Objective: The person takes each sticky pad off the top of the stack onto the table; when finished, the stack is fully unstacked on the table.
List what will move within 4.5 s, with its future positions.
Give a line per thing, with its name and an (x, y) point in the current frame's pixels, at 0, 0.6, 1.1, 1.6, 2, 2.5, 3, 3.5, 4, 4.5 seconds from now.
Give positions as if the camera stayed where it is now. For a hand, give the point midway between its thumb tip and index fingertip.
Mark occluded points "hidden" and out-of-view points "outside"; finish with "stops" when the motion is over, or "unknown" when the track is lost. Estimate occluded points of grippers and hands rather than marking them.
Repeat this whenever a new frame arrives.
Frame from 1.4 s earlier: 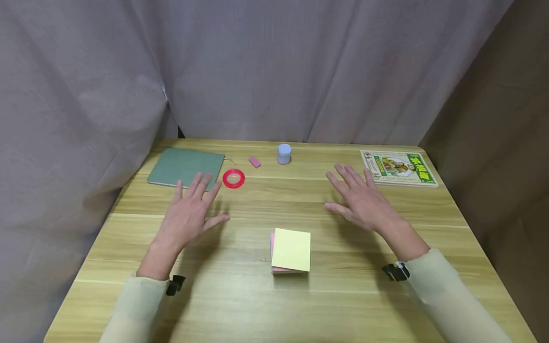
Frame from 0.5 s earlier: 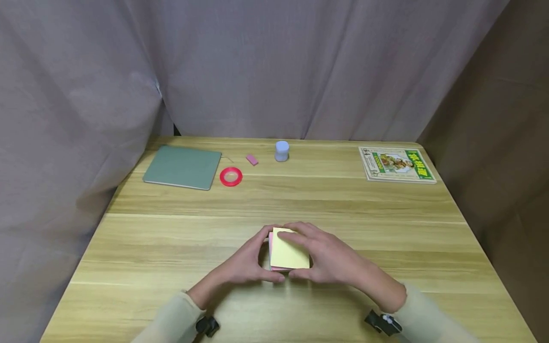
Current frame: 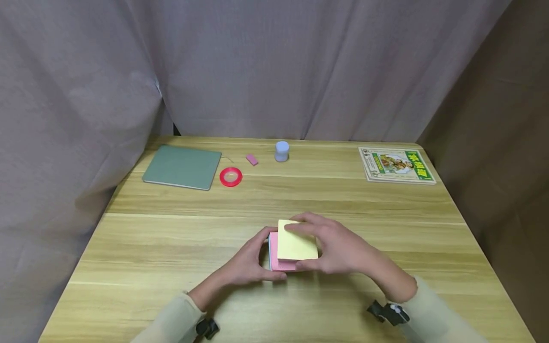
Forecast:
yellow sticky pad: (297, 240) (302, 188) stops
pink sticky pad: (280, 259) (280, 259) (280, 259) (280, 259) (280, 259) (288, 250) (332, 195) stops
right hand: (299, 244) (308, 190) (306, 191) (297, 201) (288, 256) (291, 254) (334, 196) (335, 195) (333, 195) (291, 239)

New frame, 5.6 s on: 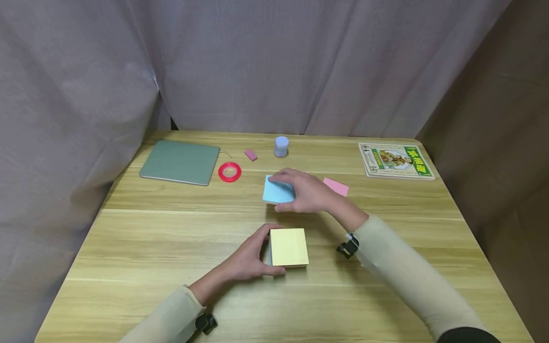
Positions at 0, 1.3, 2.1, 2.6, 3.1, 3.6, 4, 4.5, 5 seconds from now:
blue sticky pad: (280, 190) (269, 181) stops
yellow sticky pad: (289, 247) (289, 247) (289, 247) (336, 207) (366, 198) stops
yellow sticky pad: hidden hidden hidden (288, 248) (288, 248) (288, 248) (288, 248) (288, 248) (300, 229)
right hand: (281, 195) (275, 191) (287, 251) (336, 210) (368, 200) (368, 199) (329, 210) (294, 253) (307, 231)

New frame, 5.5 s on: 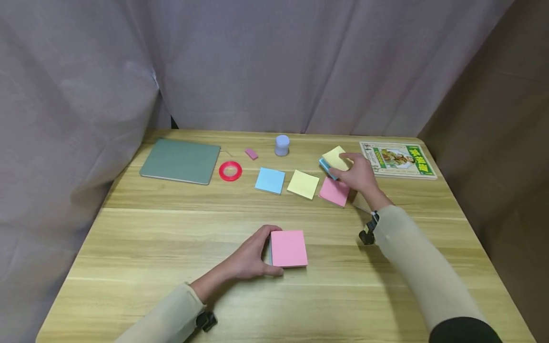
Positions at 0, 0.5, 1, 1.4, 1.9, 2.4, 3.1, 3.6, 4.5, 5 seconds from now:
pink sticky pad: (289, 249) (289, 249) (289, 249) (289, 249) (289, 248) (336, 226) (352, 227) (358, 223) stops
green sticky pad: hidden hidden hidden hidden hidden (288, 249) (288, 249) (288, 249) (311, 229) (314, 216)
right hand: (343, 163) (341, 168) (332, 167) (292, 240) (291, 252) (337, 229) (353, 229) (320, 236) (313, 234) (318, 221)

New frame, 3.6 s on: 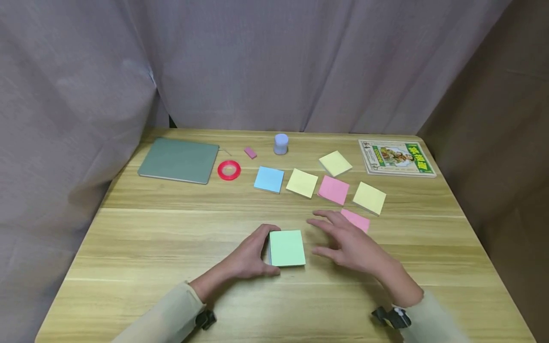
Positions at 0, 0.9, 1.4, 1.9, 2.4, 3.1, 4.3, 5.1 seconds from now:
green sticky pad: (287, 248) (310, 229) (313, 215) stops
pink sticky pad: hidden (286, 249) (286, 249) (286, 249) (286, 249) (296, 243) (299, 155) (301, 156)
right hand: (318, 235) (312, 233) (317, 220) (319, 219) (297, 250) (302, 246) (306, 159) (293, 225)

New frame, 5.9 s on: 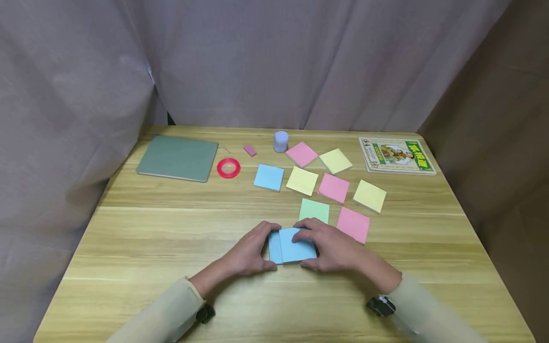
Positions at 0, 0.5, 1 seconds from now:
blue sticky pad: (298, 245) (288, 198) (247, 203)
right hand: (305, 252) (295, 206) (257, 210)

